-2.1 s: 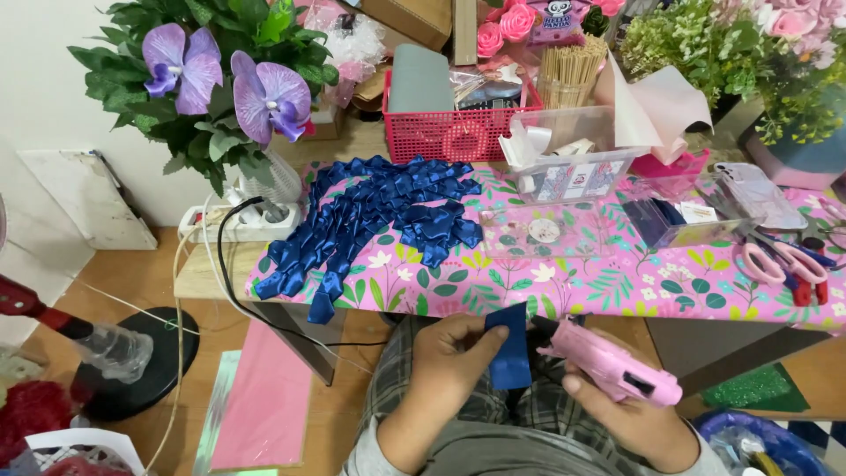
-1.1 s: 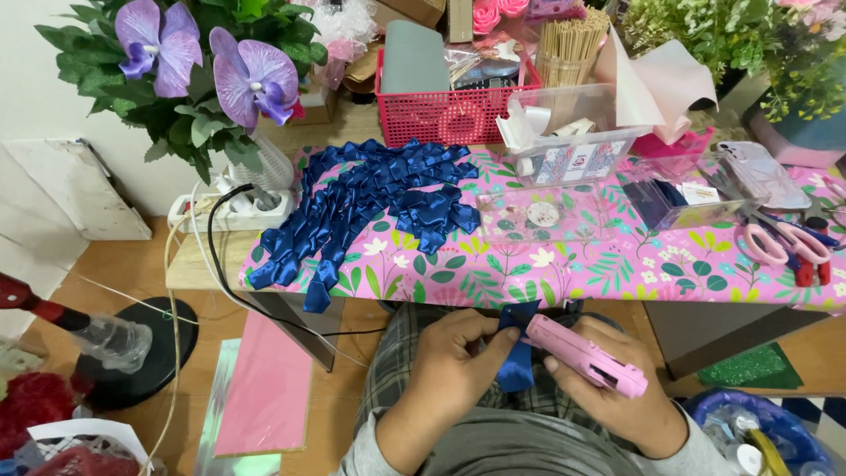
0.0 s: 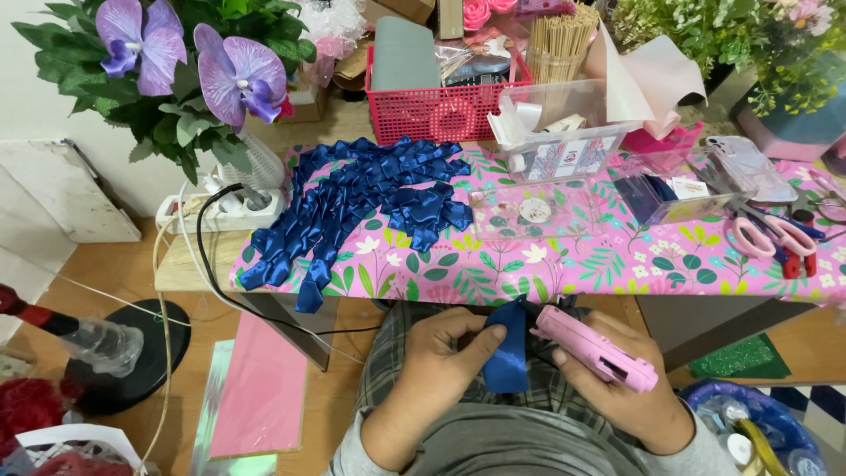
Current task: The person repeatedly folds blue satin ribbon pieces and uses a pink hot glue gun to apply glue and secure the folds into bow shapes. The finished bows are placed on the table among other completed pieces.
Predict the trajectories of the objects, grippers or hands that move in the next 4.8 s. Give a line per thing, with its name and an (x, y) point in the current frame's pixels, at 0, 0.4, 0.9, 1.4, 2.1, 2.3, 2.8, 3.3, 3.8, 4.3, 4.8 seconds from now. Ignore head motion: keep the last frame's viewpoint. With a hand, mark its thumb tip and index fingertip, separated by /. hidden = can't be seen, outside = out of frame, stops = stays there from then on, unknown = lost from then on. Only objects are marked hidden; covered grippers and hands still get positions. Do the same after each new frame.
pink hot glue gun: (591, 346) (590, 347) (603, 358) (547, 382) (548, 377) (548, 377) (561, 367) (564, 327) (567, 208) (582, 219) (582, 219)
blue satin ribbon piece: (508, 346) (507, 344) (481, 313) (483, 308) (481, 309) (478, 308) (474, 310) (469, 304) (476, 316) (538, 356) (540, 357)
left hand: (501, 330)/(496, 348) (501, 329)/(491, 351) (470, 302)/(442, 339) (471, 300)/(453, 336) (471, 301)/(456, 341) (467, 301)/(449, 340) (464, 299)/(436, 339) (455, 296)/(436, 328) (466, 304)/(446, 339) (531, 337)/(512, 362) (531, 343)/(538, 330)
right hand: (558, 352)/(547, 313) (557, 348)/(546, 314) (565, 361)/(559, 329) (522, 386)/(547, 396) (525, 382)/(544, 389) (526, 383)/(545, 393) (538, 374)/(565, 386) (549, 349)/(572, 348) (578, 226)/(594, 225) (569, 339)/(562, 313) (562, 338)/(562, 330)

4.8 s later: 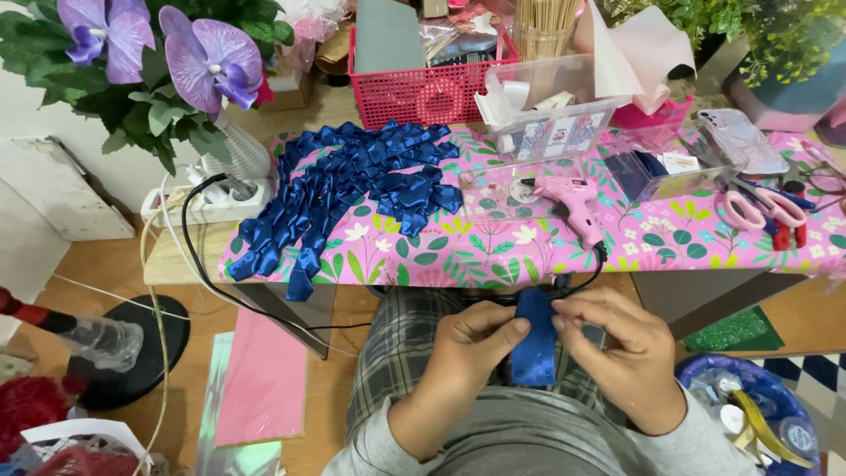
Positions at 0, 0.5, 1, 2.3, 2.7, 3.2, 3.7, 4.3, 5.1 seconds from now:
left hand: (525, 324)/(532, 312) (527, 331)/(528, 313) (525, 334)/(528, 316) (528, 347)/(532, 341) (526, 346)/(530, 331) (543, 352)/(544, 333) (535, 343)/(532, 343) (510, 318)/(511, 318) (523, 335)/(516, 341)
right hand: (556, 319)/(556, 311) (551, 329)/(538, 310) (548, 340)/(528, 310) (561, 337)/(537, 333) (585, 336)/(560, 312) (549, 334)/(549, 336) (612, 327)/(557, 258) (548, 358)/(518, 331) (531, 349)/(535, 354)

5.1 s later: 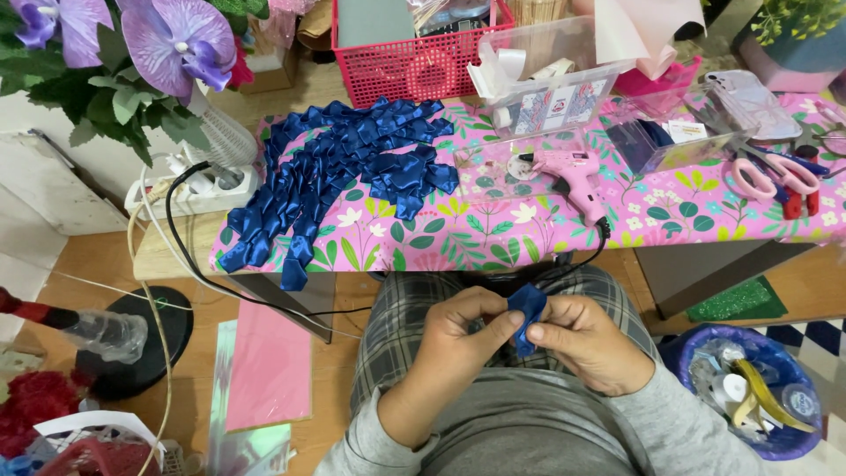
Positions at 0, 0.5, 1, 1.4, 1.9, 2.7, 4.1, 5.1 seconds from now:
blue satin ribbon piece: (526, 315) (524, 305) (509, 288) (513, 290) (512, 290) (529, 295) (528, 300) (522, 296)
left hand: (520, 317)/(512, 324) (514, 305)/(512, 318) (495, 289)/(501, 304) (500, 294)/(503, 304) (497, 293)/(500, 306) (521, 311)/(521, 305) (508, 312)/(502, 322) (507, 308)/(502, 320)
right hand: (529, 331)/(532, 335) (568, 318)/(558, 342) (531, 328)/(515, 324) (546, 326)/(516, 314) (535, 323)/(514, 304) (542, 313)/(524, 296) (554, 319)/(531, 292) (539, 308)/(542, 315)

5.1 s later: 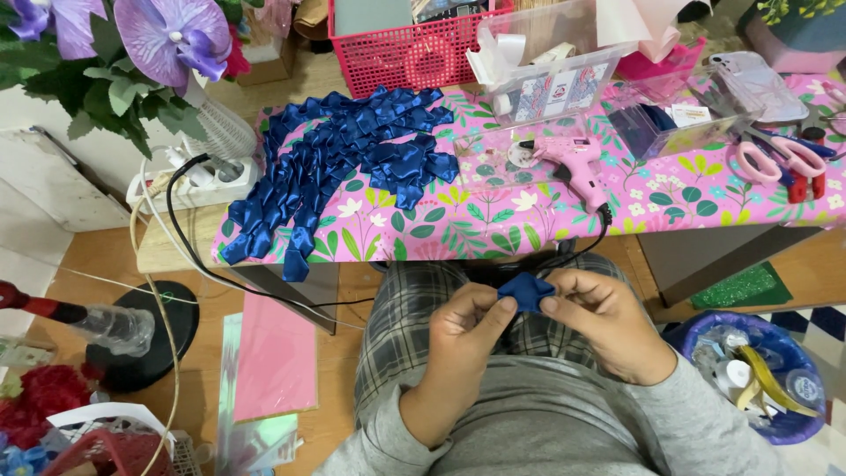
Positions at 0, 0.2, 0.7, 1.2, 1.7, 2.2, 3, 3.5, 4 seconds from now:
pink hot glue gun: (572, 159) (572, 159) (572, 159) (572, 159) (572, 159) (572, 159) (572, 159) (572, 159) (567, 138)
blue satin ribbon piece: (526, 291) (529, 291) (516, 282) (413, 175) (383, 150) stops
blue satin ribbon piece: hidden hidden hidden hidden hidden hidden (622, 118) (492, 255) (480, 259)
left hand: (510, 302)/(505, 315) (506, 304)/(514, 282) (490, 291)/(488, 294) (398, 181)/(390, 170) (372, 165)/(372, 157) (410, 228)/(404, 211) (476, 264)/(475, 244) (476, 251)/(465, 277) (467, 255)/(454, 276)
right hand: (543, 302)/(547, 309) (548, 298)/(545, 301) (567, 288)/(551, 293) (571, 280)/(563, 288) (596, 256)/(586, 266) (663, 99)/(671, 87) (632, 114)/(645, 87) (532, 211)/(528, 196) (556, 177)/(588, 184)

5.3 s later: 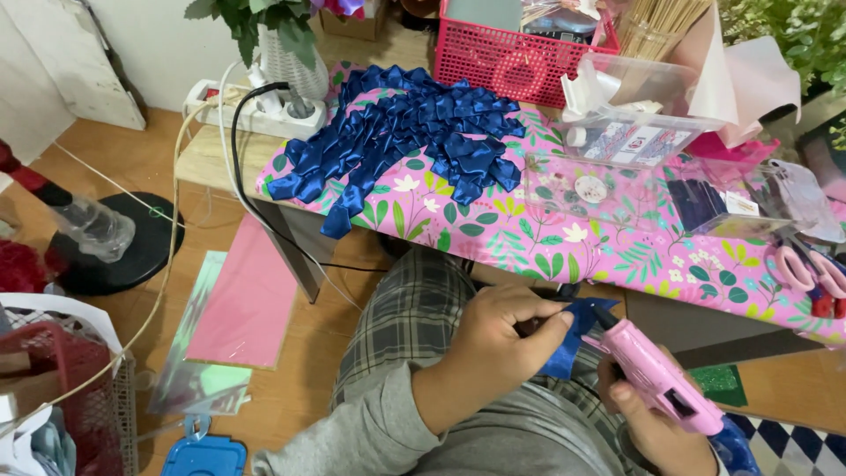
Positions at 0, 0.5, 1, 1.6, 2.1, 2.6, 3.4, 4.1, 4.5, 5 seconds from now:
pink hot glue gun: (653, 372) (655, 372) (651, 369) (651, 366) (648, 366) (669, 371) (659, 364) (668, 389) (612, 391) (604, 388)
blue satin ribbon piece: (571, 336) (569, 341) (572, 342) (574, 338) (571, 338) (564, 332) (567, 335) (555, 307) stops
left hand: (568, 317)/(574, 323) (568, 318)/(573, 321) (571, 319)/(572, 325) (569, 322)/(573, 325) (565, 322)/(570, 322) (558, 313)/(558, 323) (560, 316)/(564, 324) (547, 299)/(552, 303) (544, 297)/(540, 315) (547, 299)/(550, 311)
right hand: (611, 385)/(608, 387) (607, 379)/(611, 387) (598, 380)/(607, 378) (593, 375)/(609, 376) (592, 374)/(610, 378) (608, 376)/(625, 383) (603, 370)/(626, 381) (610, 385)/(630, 406) (561, 398)/(590, 405) (554, 395)/(595, 409)

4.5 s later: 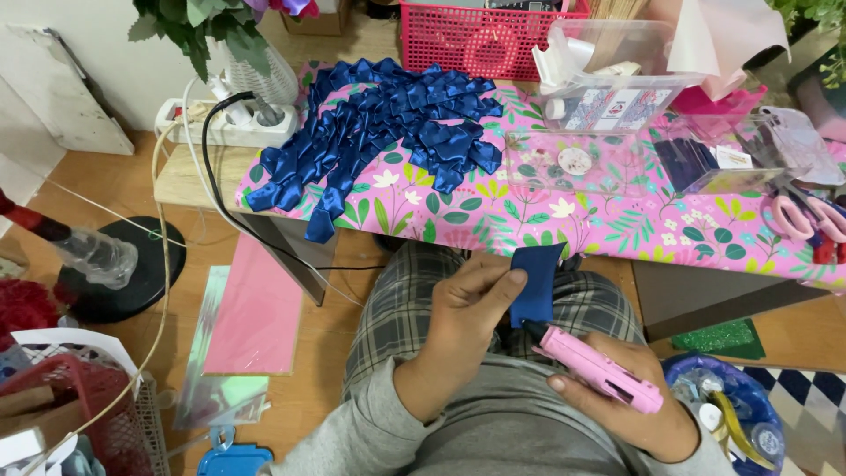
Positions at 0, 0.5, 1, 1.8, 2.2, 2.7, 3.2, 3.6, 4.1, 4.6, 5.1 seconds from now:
pink hot glue gun: (595, 368) (587, 365) (584, 371) (619, 368) (614, 365) (629, 317) (635, 167) (639, 169) (648, 174) stops
blue satin ribbon piece: (534, 284) (535, 285) (535, 294) (525, 290) (525, 290) (511, 287) (502, 284) (524, 296) (577, 331) (579, 330) (576, 343)
left hand: (520, 279)/(518, 298) (524, 281)/(528, 292) (521, 285)/(525, 291) (510, 281)/(511, 287) (511, 281)/(512, 286) (496, 276)/(485, 297) (486, 272)/(477, 295) (510, 280)/(491, 310) (566, 312)/(566, 327) (569, 323)/(576, 306) (565, 328)/(573, 313)
right hand: (552, 379)/(581, 382) (545, 375)/(587, 385) (541, 381)/(579, 387) (562, 379)/(609, 389) (560, 376)/(610, 387) (592, 352)/(615, 315) (630, 195)/(669, 167) (656, 210)/(652, 187) (606, 325)/(609, 289) (606, 322)/(612, 302) (603, 330)/(594, 314)

